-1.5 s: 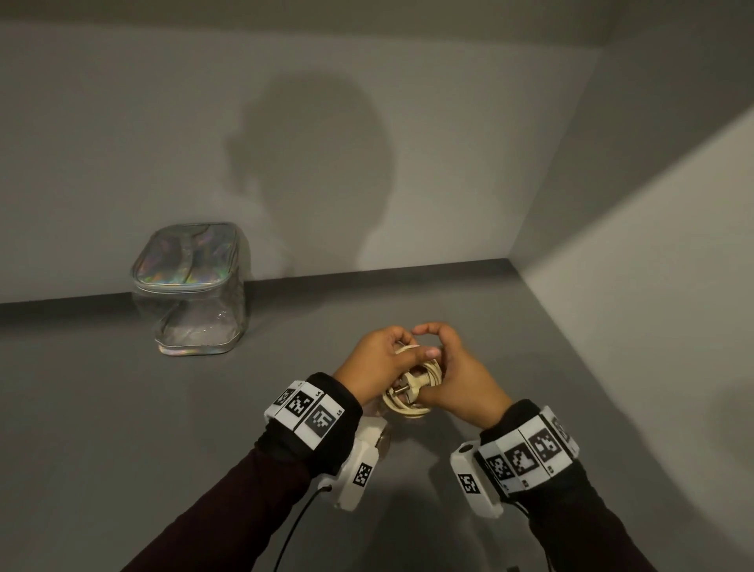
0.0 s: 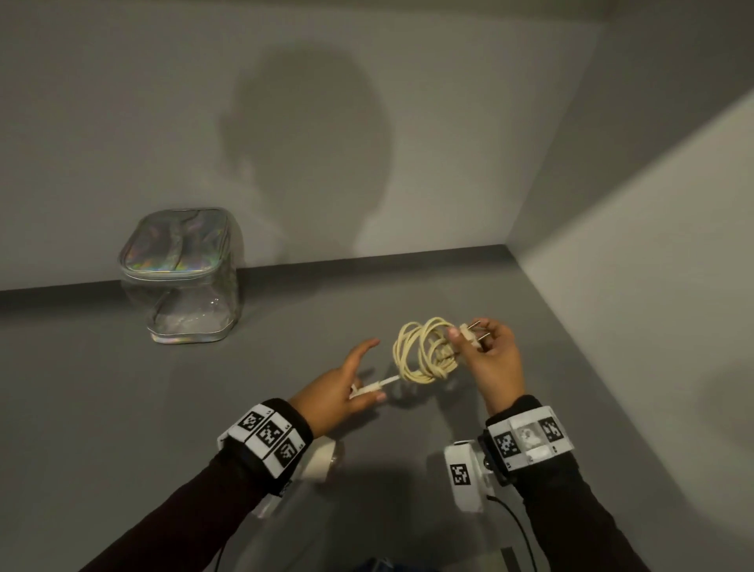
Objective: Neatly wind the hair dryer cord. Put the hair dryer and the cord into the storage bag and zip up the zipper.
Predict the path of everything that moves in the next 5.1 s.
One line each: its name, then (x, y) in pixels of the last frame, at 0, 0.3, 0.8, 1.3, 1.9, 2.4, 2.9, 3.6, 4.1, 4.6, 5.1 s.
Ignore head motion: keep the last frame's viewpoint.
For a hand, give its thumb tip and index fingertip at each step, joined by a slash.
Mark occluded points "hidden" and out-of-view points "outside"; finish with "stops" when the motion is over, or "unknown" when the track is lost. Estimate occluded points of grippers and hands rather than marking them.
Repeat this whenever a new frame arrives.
pink and white hair dryer: hidden hidden (242, 480) (242, 480) (242, 480) (242, 480) (188, 480) outside stops
coiled cream power cord: (425, 350) (408, 408) (398, 455) (395, 443) stops
clear storage bag with iridescent lid: (183, 276) (183, 276) (183, 276) (183, 276) hidden hidden hidden (155, 340) (160, 341) (155, 344) (167, 351)
left hand: (389, 392)/(382, 338) (379, 425)/(382, 372) (369, 481)/(390, 453) unknown
right hand: (448, 330)/(461, 323) (412, 398)/(439, 392) (410, 447)/(410, 431) unknown

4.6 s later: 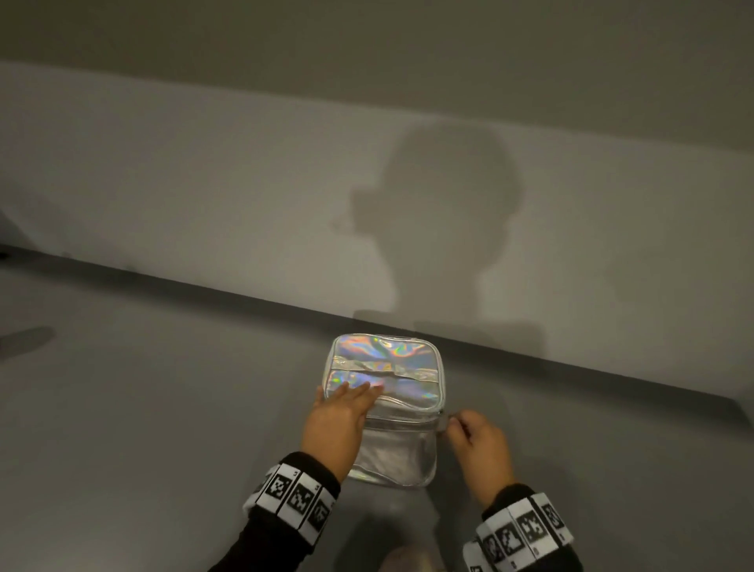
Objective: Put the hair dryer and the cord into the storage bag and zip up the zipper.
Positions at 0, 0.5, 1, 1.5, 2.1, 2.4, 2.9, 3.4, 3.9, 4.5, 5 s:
pink and white hair dryer: (408, 561) (408, 561) (408, 561) (408, 561) (408, 561) outside (589, 538) (390, 387) (370, 441) hidden hidden
coiled cream power cord: outside outside outside outside outside outside (458, 565) (438, 535) (427, 517) stops
clear storage bag with iridescent lid: (386, 407) (391, 416) (397, 415) (388, 445) (395, 446) (396, 445) (387, 444) (392, 453) (391, 448) (390, 460) (391, 457)
left hand: (366, 413)/(386, 390) (374, 418)/(383, 401) (336, 424)/(341, 409) (353, 376)/(361, 384) (349, 391)/(367, 364) (348, 391)/(361, 362) (345, 387)/(362, 363) (352, 393)/(358, 366) (339, 389)/(331, 355) (341, 384)/(355, 380) (314, 426)/(327, 420)
right hand: (446, 422)/(454, 443) (438, 350)/(435, 342) (397, 429)/(366, 417) (400, 335)/(382, 325) (477, 375)/(475, 373) outside (528, 485)/(513, 414) (399, 414)/(406, 377) (428, 385)/(424, 399) (405, 385)/(414, 394) (412, 381)/(421, 401)

